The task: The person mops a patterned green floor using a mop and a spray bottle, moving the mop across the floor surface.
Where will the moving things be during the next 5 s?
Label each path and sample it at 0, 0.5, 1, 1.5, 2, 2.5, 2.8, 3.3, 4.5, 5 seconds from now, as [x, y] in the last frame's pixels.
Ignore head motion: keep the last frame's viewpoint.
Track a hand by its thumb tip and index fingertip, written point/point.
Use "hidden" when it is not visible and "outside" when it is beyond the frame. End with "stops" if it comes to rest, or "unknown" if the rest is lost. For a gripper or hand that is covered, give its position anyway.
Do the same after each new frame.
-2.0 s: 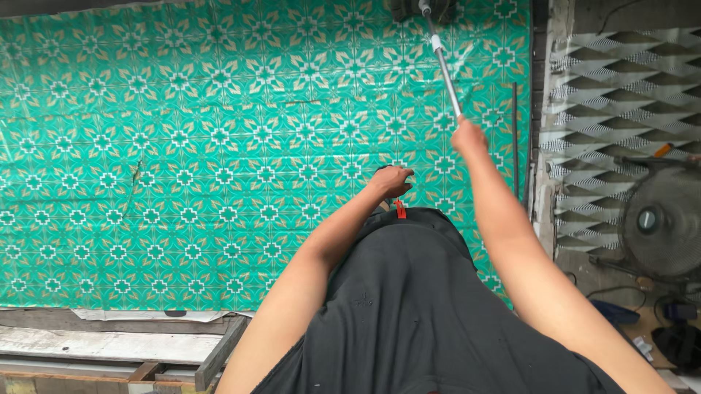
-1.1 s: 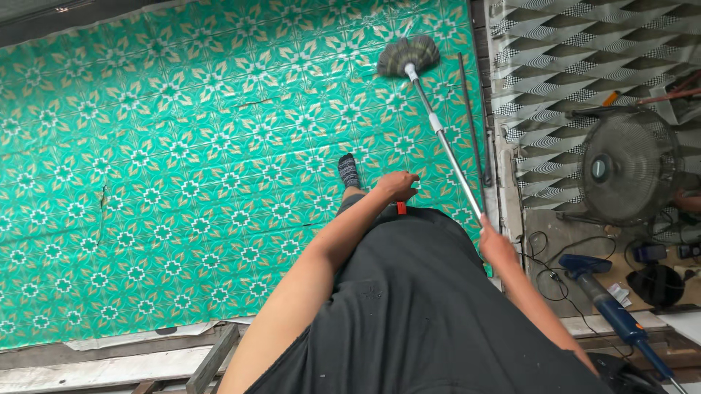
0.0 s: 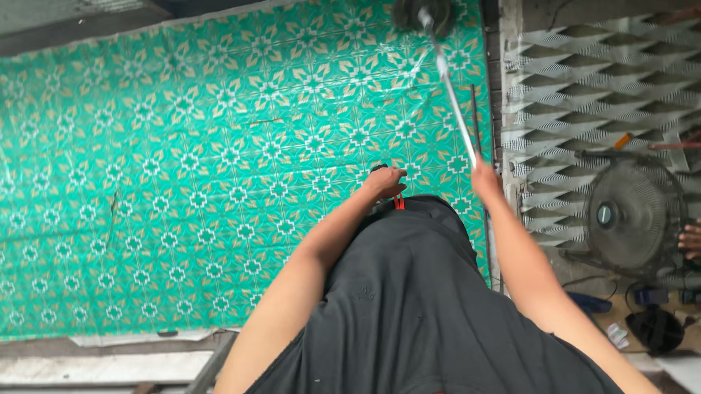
mop with metal handle and grey head: [442, 66] [472, 88] [501, 129] [500, 19] [464, 109] [436, 131] [385, 63] [343, 60] [315, 103] [285, 81]
left hand: [404, 187]/[404, 175] [427, 207]/[428, 194] [455, 218]/[453, 206] [436, 183]/[432, 170] [443, 216]/[442, 206] [436, 223]/[430, 209] [398, 213]/[393, 200] [337, 205]/[334, 192] [313, 225]/[313, 212] [288, 217]/[288, 205]
right hand: [472, 165]/[474, 147] [507, 185]/[507, 164] [535, 242]/[536, 221] [525, 100]/[529, 85] [524, 217]/[520, 185] [504, 221]/[501, 204] [437, 135]/[436, 119] [389, 136]/[390, 122] [367, 184]/[370, 171] [324, 155]/[327, 142]

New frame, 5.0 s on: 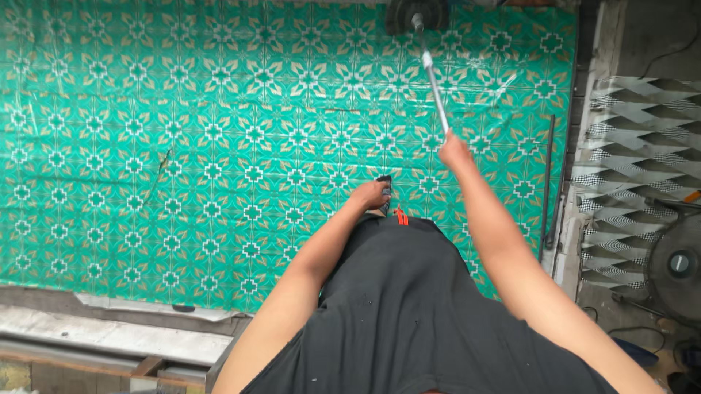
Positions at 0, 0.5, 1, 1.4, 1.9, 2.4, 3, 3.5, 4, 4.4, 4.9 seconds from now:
mop with metal handle and grey head: [428, 60] [421, 169] [400, 121] [378, 49] [379, 119] [369, 144] [335, 27] [335, 104] [328, 128] [304, 35] [296, 36]
left hand: [390, 198]/[388, 186] [409, 238]/[412, 224] [389, 212]/[392, 198] [362, 178]/[363, 164] [374, 214]/[378, 200] [390, 241]/[413, 234] [351, 122]/[369, 100] [344, 205]/[373, 190] [352, 220]/[356, 210] [332, 112]/[337, 104] [317, 124]/[326, 102]
right hand: [447, 141]/[448, 129] [455, 272]/[457, 254] [428, 217]/[430, 200] [401, 127]/[402, 111] [409, 205]/[411, 187] [402, 255]/[409, 242] [352, 118]/[360, 103] [352, 207]/[365, 190] [346, 233]/[360, 220] [330, 122]/[332, 118] [314, 126]/[319, 115]

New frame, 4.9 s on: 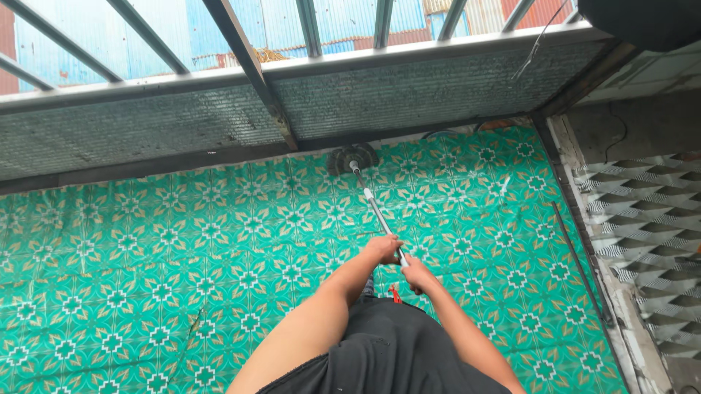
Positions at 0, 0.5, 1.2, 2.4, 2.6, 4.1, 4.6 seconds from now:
mop with metal handle and grey head: [369, 196] [385, 278] [352, 213] [349, 286] [333, 259] [301, 299] [275, 225]
left hand: [403, 265]/[403, 243] [428, 383]/[448, 350] [381, 303]/[395, 266] [387, 378]/[416, 370] [367, 350]/[393, 328] [348, 387]/[357, 373] [306, 300]/[313, 281]
right hand: [403, 268]/[399, 255] [438, 387]/[445, 363] [396, 294]/[397, 280] outside/[413, 380] [384, 357]/[388, 337] outside/[345, 393] [308, 308]/[314, 293]

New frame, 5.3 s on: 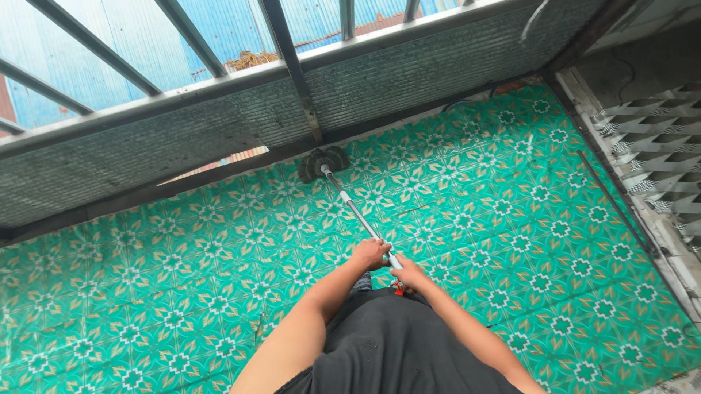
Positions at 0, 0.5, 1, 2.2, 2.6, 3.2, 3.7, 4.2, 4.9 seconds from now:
mop with metal handle and grey head: [345, 197] [377, 261] [364, 262] [339, 237] [348, 284] [301, 210] [278, 188] [297, 263] [272, 270]
left hand: [393, 265]/[391, 244] [428, 343]/[434, 323] [415, 342]/[418, 323] [377, 317]/[392, 297] [405, 373]/[407, 357] [345, 284]/[349, 262] [309, 258]/[312, 240] [337, 335]/[354, 320] [323, 351]/[332, 328]
right hand: [389, 270]/[390, 254] [437, 361]/[445, 335] [429, 353]/[430, 335] [392, 317]/[390, 298] [404, 390]/[409, 363] [353, 286]/[347, 268] [325, 243]/[324, 231] [356, 353]/[354, 332] [328, 362]/[332, 346]

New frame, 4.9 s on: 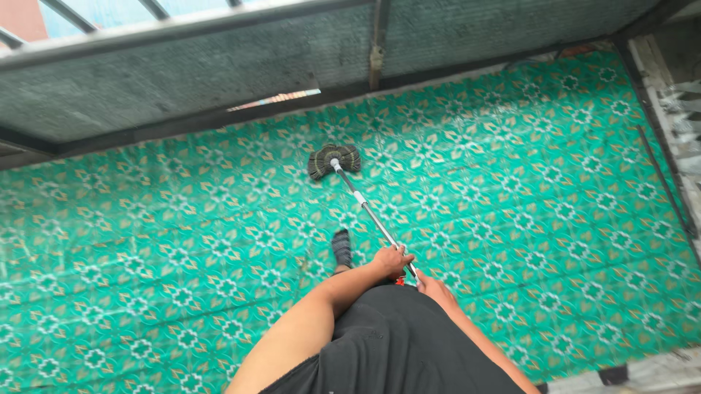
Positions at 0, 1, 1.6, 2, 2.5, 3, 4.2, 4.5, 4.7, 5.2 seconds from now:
mop with metal handle and grey head: [359, 198] [327, 184] [330, 244] [290, 192] [253, 147] [278, 206] [292, 223] [301, 218] [318, 214] [374, 231]
left hand: [404, 277]/[413, 258] [367, 260]/[378, 245] [380, 330]/[393, 307] [330, 273]/[343, 248] [291, 256]/[291, 237] [313, 290]/[313, 268] [359, 276]/[354, 261] [369, 263]/[362, 248] [385, 256]/[382, 237] [459, 258]/[445, 230]
right hand: [420, 284]/[419, 271] [380, 263]/[379, 249] [387, 347]/[395, 321] [340, 259]/[343, 259] [304, 201]/[304, 193] [335, 282]/[334, 264] [360, 289]/[355, 269] [378, 274]/[368, 257] [405, 263]/[394, 246] [481, 260]/[465, 245]

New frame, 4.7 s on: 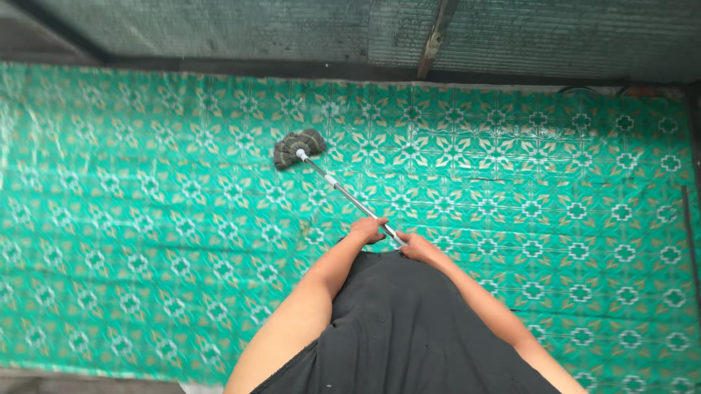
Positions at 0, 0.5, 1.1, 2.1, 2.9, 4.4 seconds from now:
mop with metal handle and grey head: [332, 181] [381, 211] [410, 239] [505, 204] [378, 184] [498, 166]
left hand: [385, 238]/[387, 220] [457, 261]/[451, 231] [487, 271]/[476, 245] [594, 210]/[569, 182] [481, 191]/[454, 185] [563, 184]/[540, 180]
right hand: [403, 250]/[396, 231] [479, 266]/[466, 248] [516, 274]/[498, 257] [627, 193]/[611, 189] [449, 166]/[438, 166] [617, 146]/[597, 142]

